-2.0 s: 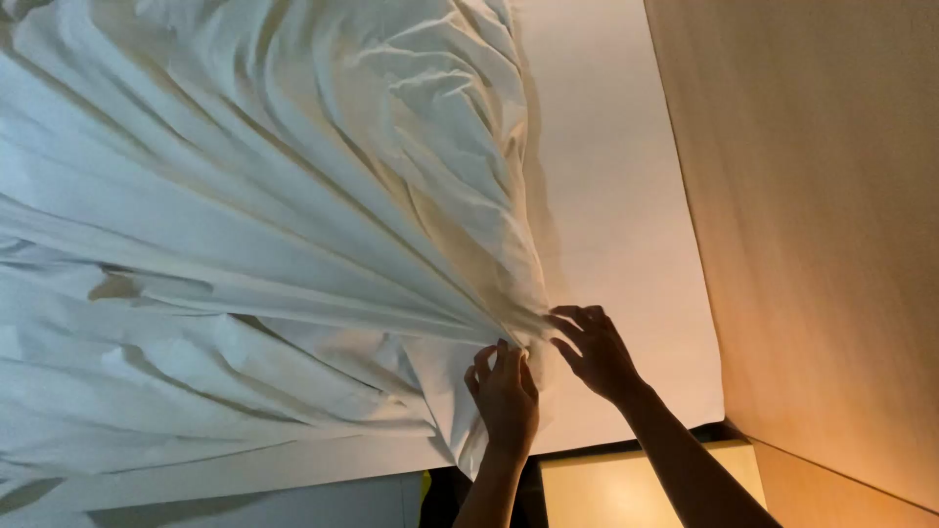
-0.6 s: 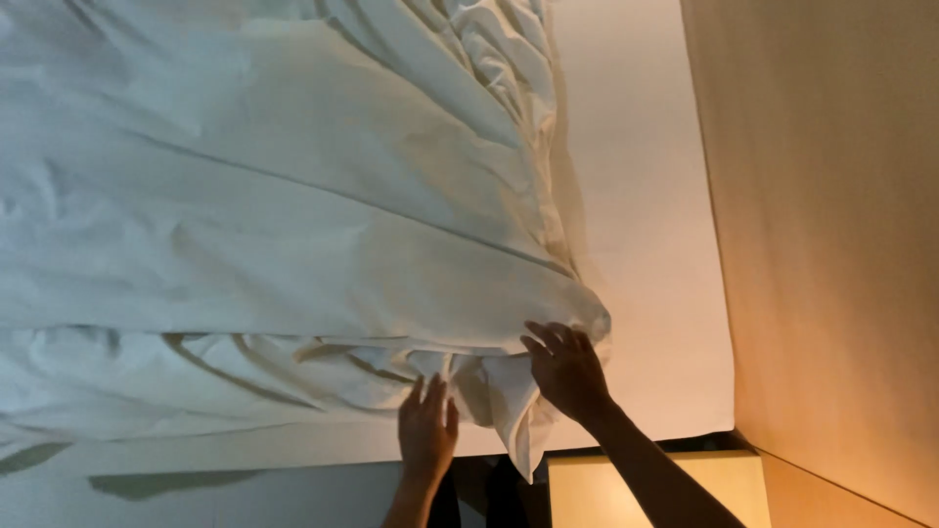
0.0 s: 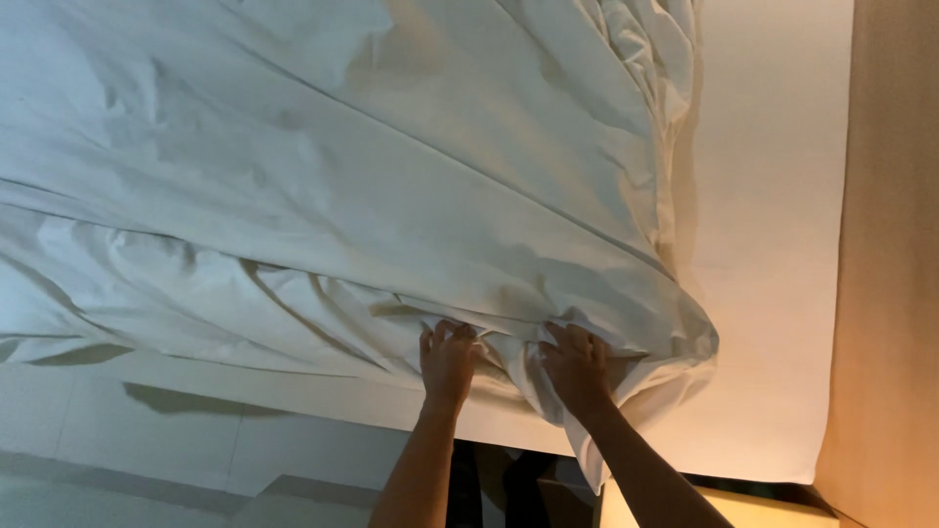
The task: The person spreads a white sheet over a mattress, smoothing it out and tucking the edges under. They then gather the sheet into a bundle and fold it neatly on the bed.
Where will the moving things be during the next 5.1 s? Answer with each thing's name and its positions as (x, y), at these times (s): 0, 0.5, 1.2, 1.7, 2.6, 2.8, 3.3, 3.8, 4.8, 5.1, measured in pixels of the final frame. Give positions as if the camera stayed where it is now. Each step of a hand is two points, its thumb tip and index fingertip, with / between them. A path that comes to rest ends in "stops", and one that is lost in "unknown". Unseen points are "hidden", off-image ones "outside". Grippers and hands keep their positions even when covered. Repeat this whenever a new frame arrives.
white bed sheet: (367, 191) (341, 190) (332, 200) (306, 206) (311, 230) (314, 224) (313, 220) (315, 197) (367, 173) (381, 152)
left hand: (472, 346)/(470, 326) (462, 373)/(462, 362) (464, 351)/(460, 332) (462, 357)/(460, 336) (555, 368)/(560, 342) (560, 372)/(563, 334) (552, 381)/(550, 374) (524, 318)/(527, 288) (518, 335)/(514, 299) (545, 307)/(536, 259)
right hand: (543, 362)/(544, 348) (575, 338)/(581, 332) (606, 395)/(601, 370) (703, 327)/(698, 316) (679, 335)/(687, 326) (678, 321)/(687, 314) (643, 345)/(636, 319) (552, 336)/(570, 310) (542, 346)/(570, 305) (540, 347)/(570, 313)

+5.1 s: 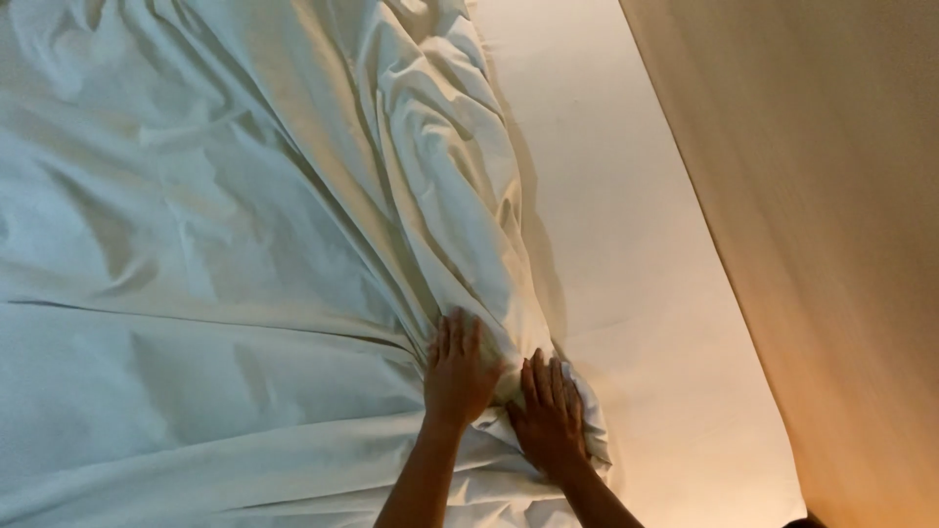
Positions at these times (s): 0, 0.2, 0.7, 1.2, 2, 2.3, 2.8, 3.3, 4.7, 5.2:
white bed sheet: (271, 264) (285, 252) (287, 249) (283, 254) (282, 256) (276, 240) (280, 239) (281, 252) (308, 212) (306, 204)
left hand: (500, 363)/(475, 316) (494, 361)/(464, 316) (500, 363)/(469, 321) (502, 363)/(471, 325) (477, 326)/(434, 298) (481, 321)/(444, 298) (484, 313)/(446, 292) (483, 306)/(445, 284) (440, 278)/(423, 258) (458, 290)/(444, 258)
right hand: (510, 405)/(529, 359) (509, 404)/(531, 356) (517, 399)/(536, 357) (519, 400)/(535, 355) (550, 313)/(542, 288) (536, 290)/(511, 265) (541, 291)/(517, 272) (537, 283)/(512, 265) (572, 271)/(568, 238) (564, 278)/(562, 243)

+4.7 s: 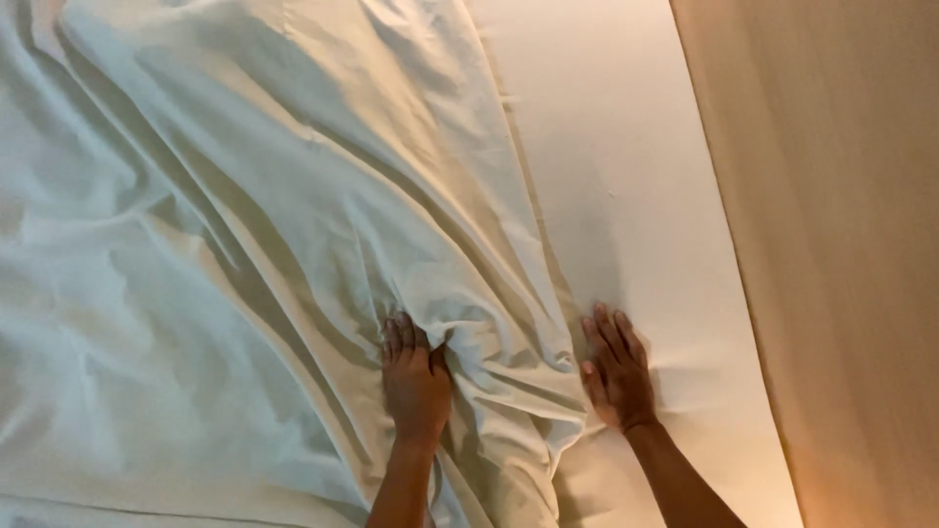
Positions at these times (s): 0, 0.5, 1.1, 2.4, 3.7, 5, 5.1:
white bed sheet: (279, 264) (277, 267) (275, 287) (275, 274) (270, 250) (318, 269) (311, 270)
left hand: (438, 348)/(418, 320) (459, 380)/(446, 339) (499, 371)/(492, 333) (499, 401)/(496, 359) (522, 401)/(523, 355) (592, 509)/(588, 482) (565, 492)/(567, 469)
right hand: (590, 357)/(590, 318) (578, 358)/(581, 318) (591, 349)/(584, 316) (528, 415)/(532, 401) (581, 364)/(588, 358) (667, 499)/(672, 475) (637, 491)/(650, 467)

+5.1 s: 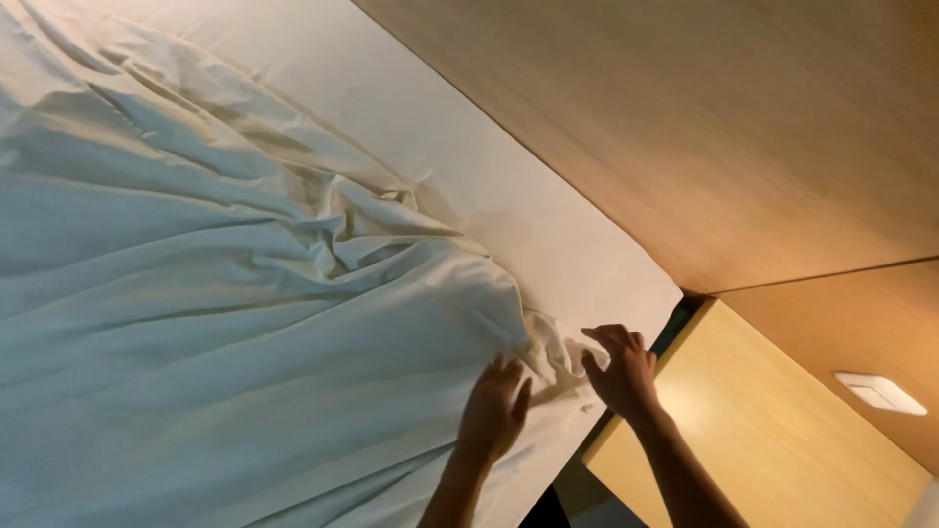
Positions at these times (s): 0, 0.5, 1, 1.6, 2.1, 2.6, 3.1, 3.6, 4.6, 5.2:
white bed sheet: (235, 315) (205, 329) (168, 304) stops
left hand: (527, 388)/(524, 372) (454, 358)/(447, 334) (455, 389)/(442, 351) outside/(291, 506) outside outside outside unknown
right hand: (585, 357)/(586, 334) (536, 350)/(545, 353) (563, 375)/(566, 342) outside/(698, 479) outside outside outside unknown

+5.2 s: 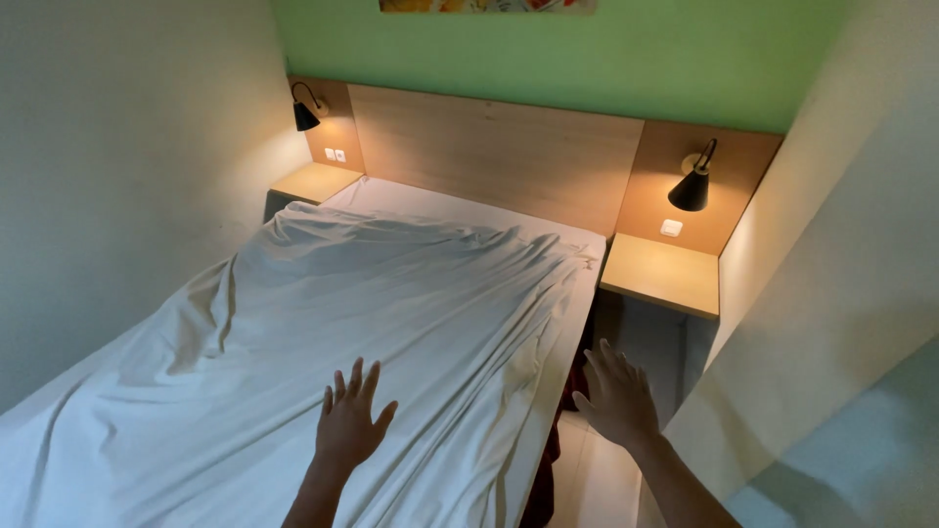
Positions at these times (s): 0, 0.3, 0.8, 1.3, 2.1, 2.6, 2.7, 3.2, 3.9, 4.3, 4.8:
left hand: (395, 404)/(374, 362) (356, 438)/(337, 391) (242, 523)/(228, 462) outside outside outside outside outside outside outside (3, 271)/(18, 244)
right hand: (575, 396)/(591, 349) (550, 423)/(566, 372) (487, 496)/(514, 440) outside/(429, 495) (249, 480)/(274, 429) (177, 415)/(199, 371) (169, 405)/(192, 364) (166, 362)/(187, 329) (161, 318)/(185, 289) (151, 305)/(177, 280) (124, 302)/(151, 280)

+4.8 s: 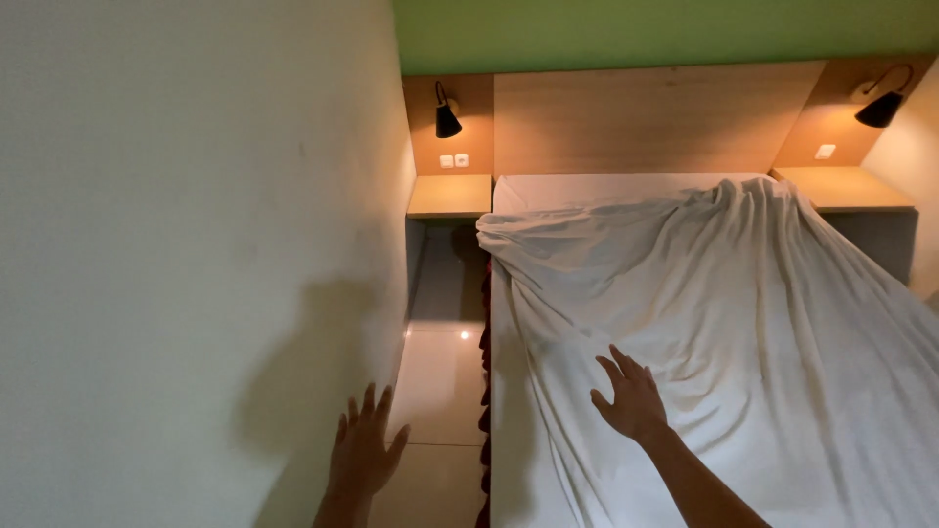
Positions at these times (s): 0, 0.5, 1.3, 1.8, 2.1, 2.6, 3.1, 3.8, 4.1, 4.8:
white bed sheet: (719, 359) (719, 359) (719, 359) (719, 359) (719, 359) (719, 359) (719, 359) (602, 301) (597, 301) (583, 294)
left hand: (408, 425)/(384, 385) (409, 396)/(391, 357) (432, 331)/(420, 301) (442, 294)/(431, 271) (443, 281)/(435, 259) (462, 270)/(461, 252) (468, 281)/(466, 267) (473, 284)/(482, 269) (480, 279)/(491, 265) (503, 235)/(520, 225)
right hand: (594, 391)/(601, 356) (576, 395)/(585, 360) (566, 367)/(578, 339) (560, 344)/(574, 320) (548, 328)/(562, 307) (536, 316)/(549, 300) (517, 309)/(525, 296) (495, 304)/(500, 296) (521, 283)/(524, 275) (498, 280)/(518, 267)

